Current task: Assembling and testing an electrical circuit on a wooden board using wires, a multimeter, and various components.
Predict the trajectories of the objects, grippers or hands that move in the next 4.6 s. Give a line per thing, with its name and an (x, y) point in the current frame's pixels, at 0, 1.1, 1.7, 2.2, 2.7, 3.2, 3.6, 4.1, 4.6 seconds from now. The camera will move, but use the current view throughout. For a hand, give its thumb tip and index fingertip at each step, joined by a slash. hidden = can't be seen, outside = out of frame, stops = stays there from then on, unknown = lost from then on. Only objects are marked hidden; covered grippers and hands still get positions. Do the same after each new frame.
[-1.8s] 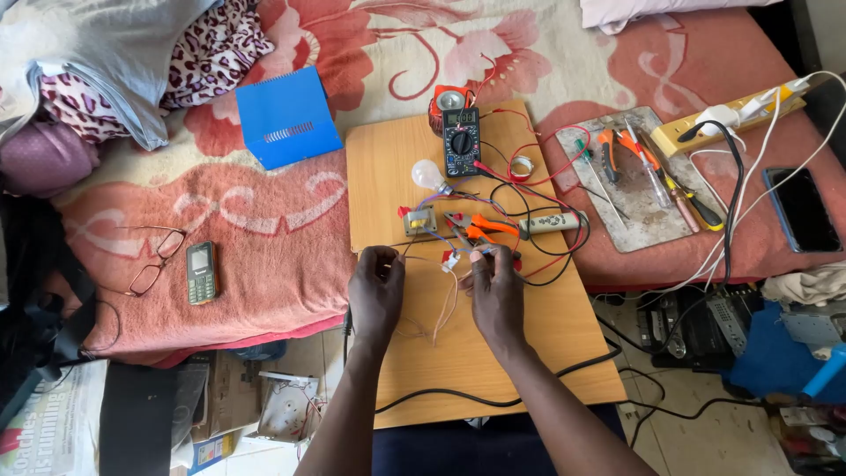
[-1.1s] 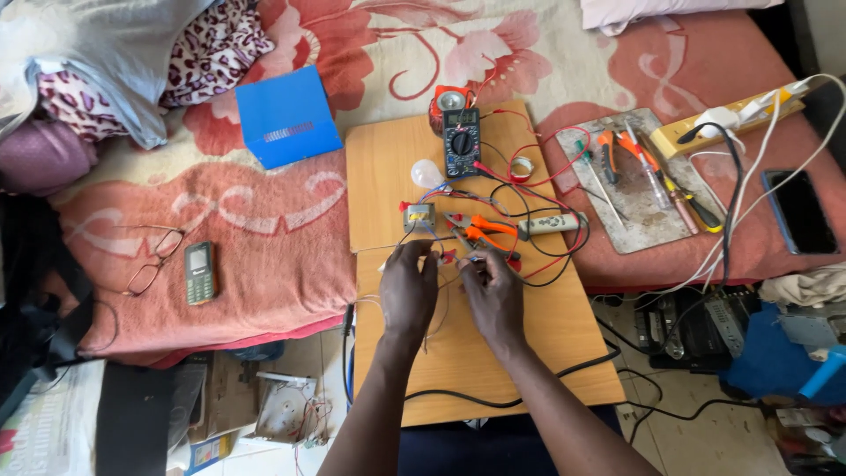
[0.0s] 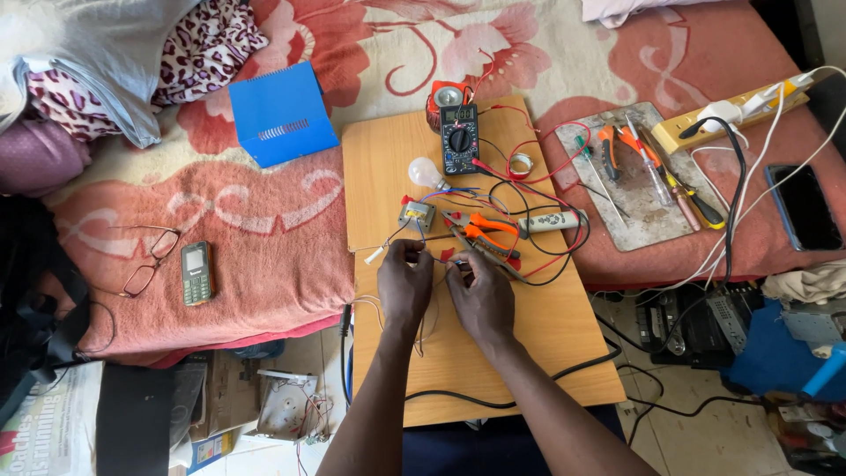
left hand: (425, 254)/(421, 251) (423, 269)/(422, 255) (424, 256)/(420, 251) (421, 255)/(420, 249) (417, 261)/(412, 251) (444, 274)/(443, 261) (441, 268)/(440, 268) stops
right hand: (450, 266)/(451, 260) (460, 274)/(465, 247) (454, 272)/(451, 263) (458, 270)/(458, 249) (456, 266)/(454, 256) (452, 266)/(449, 258) (468, 268)/(464, 252) (451, 265)/(455, 265) (458, 260)/(458, 262)

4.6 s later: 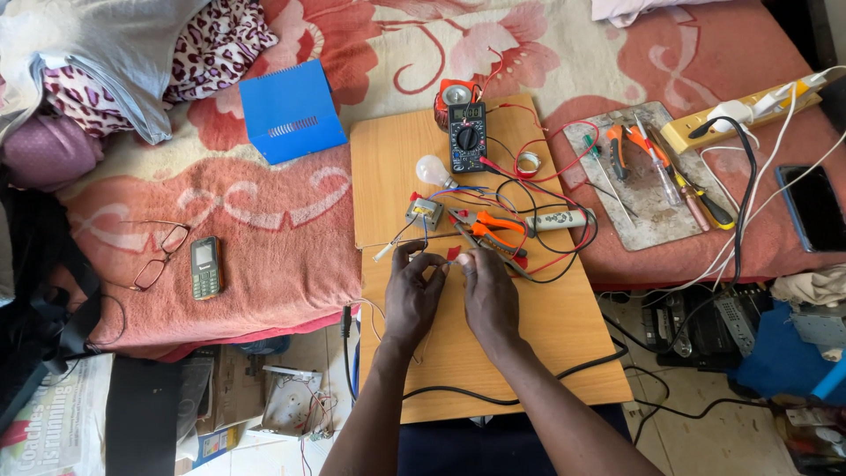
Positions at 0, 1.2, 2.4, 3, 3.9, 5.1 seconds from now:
left hand: (444, 267)/(443, 266) (444, 266)/(443, 266) (417, 261)/(421, 251) (433, 269)/(432, 261) (424, 256)/(422, 251) (426, 254)/(423, 256)

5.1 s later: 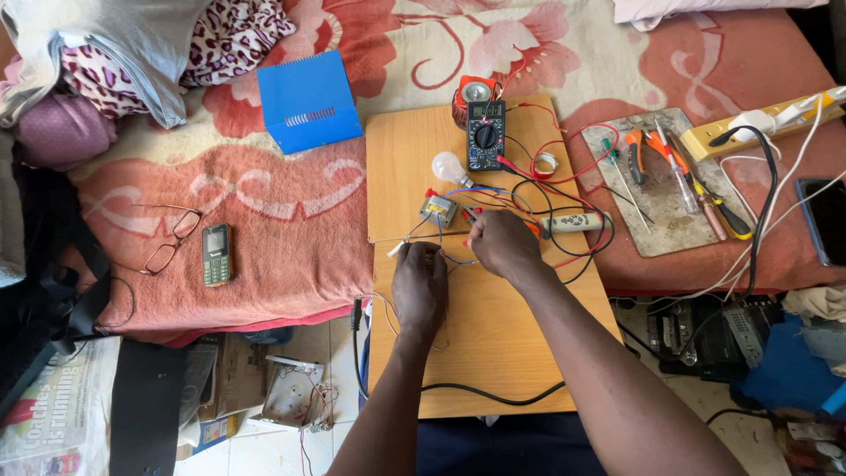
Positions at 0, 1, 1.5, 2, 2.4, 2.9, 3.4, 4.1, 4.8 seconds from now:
red multimeter probe: (506, 238) (506, 238) (506, 238) (506, 238) (506, 238) (506, 238) (506, 238) (497, 235) (492, 257)
black multimeter probe: (513, 250) (513, 250) (513, 250) (513, 250) (513, 250) hidden hidden (491, 239) (491, 261)
left hand: (440, 252)/(437, 254) (439, 257)/(429, 245) (437, 256)/(429, 245) (439, 255)/(438, 245) (438, 255)/(439, 245) (434, 253)/(436, 243) (434, 254)/(435, 244) (431, 249)/(434, 244) (422, 239)/(435, 250)
right hand: (477, 242)/(472, 251) (443, 245)/(442, 242) (440, 242)/(440, 239) (441, 242)/(440, 240) (445, 242)/(444, 240) (473, 247)/(471, 257) (479, 242)/(486, 252) (505, 257)/(517, 241) (494, 263)/(512, 263)

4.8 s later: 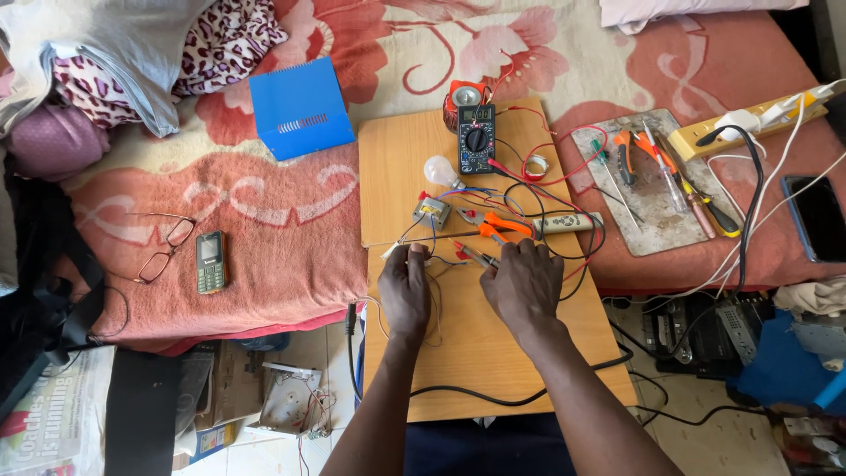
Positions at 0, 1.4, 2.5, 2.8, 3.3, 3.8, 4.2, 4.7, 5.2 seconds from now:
red multimeter probe: (481, 258) (464, 252) (531, 228) (568, 208) (610, 183) (620, 175) (613, 173) stops
black multimeter probe: (478, 262) (477, 261) (462, 265) (463, 256) (474, 251) (481, 255) stops
left hand: (415, 242)/(428, 252) (479, 260)/(483, 263) (470, 254)/(467, 264) (475, 252)/(469, 258) (485, 249)/(477, 248) (491, 255)/(484, 257) stops
right hand: (487, 264)/(506, 264) (486, 273)/(487, 257) (506, 249)/(499, 240) (576, 210)/(571, 199) (669, 176)/(685, 155) (664, 144)/(692, 124) (667, 152)/(700, 127) (668, 153)/(675, 154) (669, 155)/(672, 156)

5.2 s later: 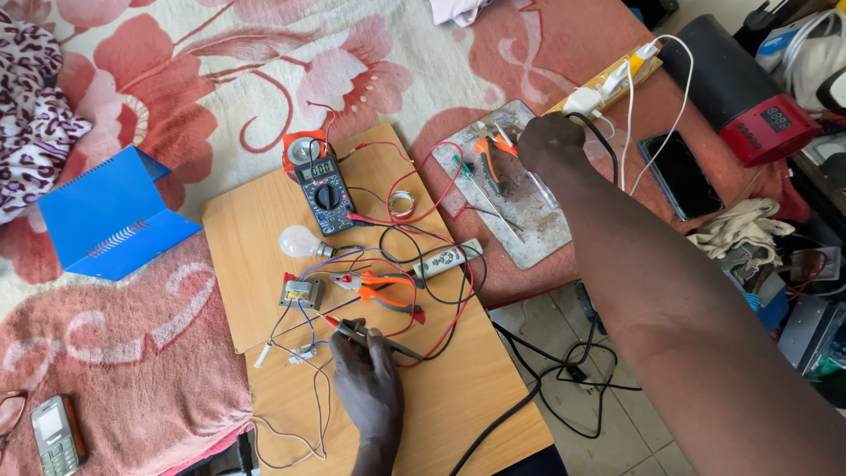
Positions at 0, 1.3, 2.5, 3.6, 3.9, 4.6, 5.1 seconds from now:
thin wires with white connectors: (303, 354) (303, 354) (303, 354) (286, 347) stops
red multimeter probe: (349, 331) (351, 344) (395, 327) (387, 328) (380, 331) (381, 336) (392, 329)
black multimeter probe: (357, 332) (360, 347) (407, 341) (396, 320) (395, 320) (400, 316) (403, 318)
left hand: (369, 333)/(366, 329) (363, 342)/(371, 350) (323, 381)/(361, 391) (359, 343)/(368, 337) (356, 343)/(362, 344) (352, 343)/(357, 342) (345, 343)/(352, 344)
right hand: (533, 147)/(538, 145) (406, 341)/(386, 318) (416, 347)/(408, 329) (393, 347)/(397, 330) (395, 345)/(397, 334) (400, 346)/(400, 342) (409, 340)/(407, 330)

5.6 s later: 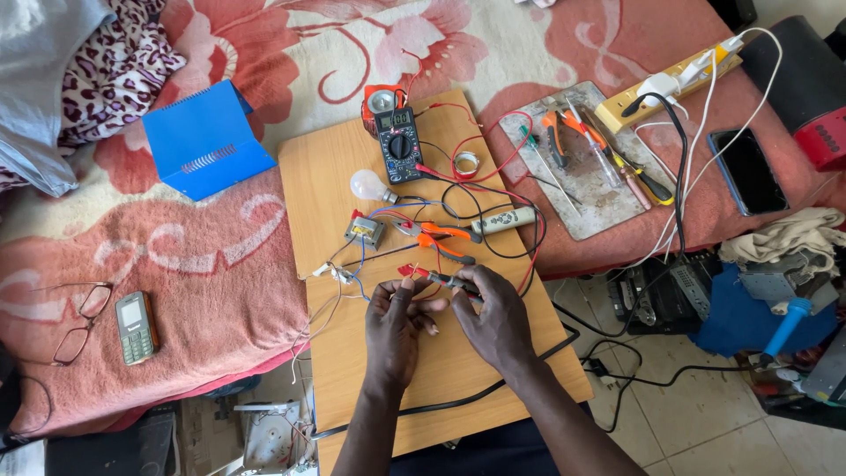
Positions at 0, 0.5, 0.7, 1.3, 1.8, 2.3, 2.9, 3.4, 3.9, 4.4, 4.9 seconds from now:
red multimeter probe: (442, 279) (438, 279) (433, 276) (420, 276) stops
right hand: (459, 287)/(455, 279) (457, 288)/(454, 279) (458, 284)/(455, 274) (463, 265)/(467, 267) (463, 266)/(468, 267) (464, 264)/(471, 266) (466, 270)/(472, 271) (471, 269)/(476, 272) (469, 270)/(475, 273) (472, 266)/(476, 268) (467, 263)/(469, 266)

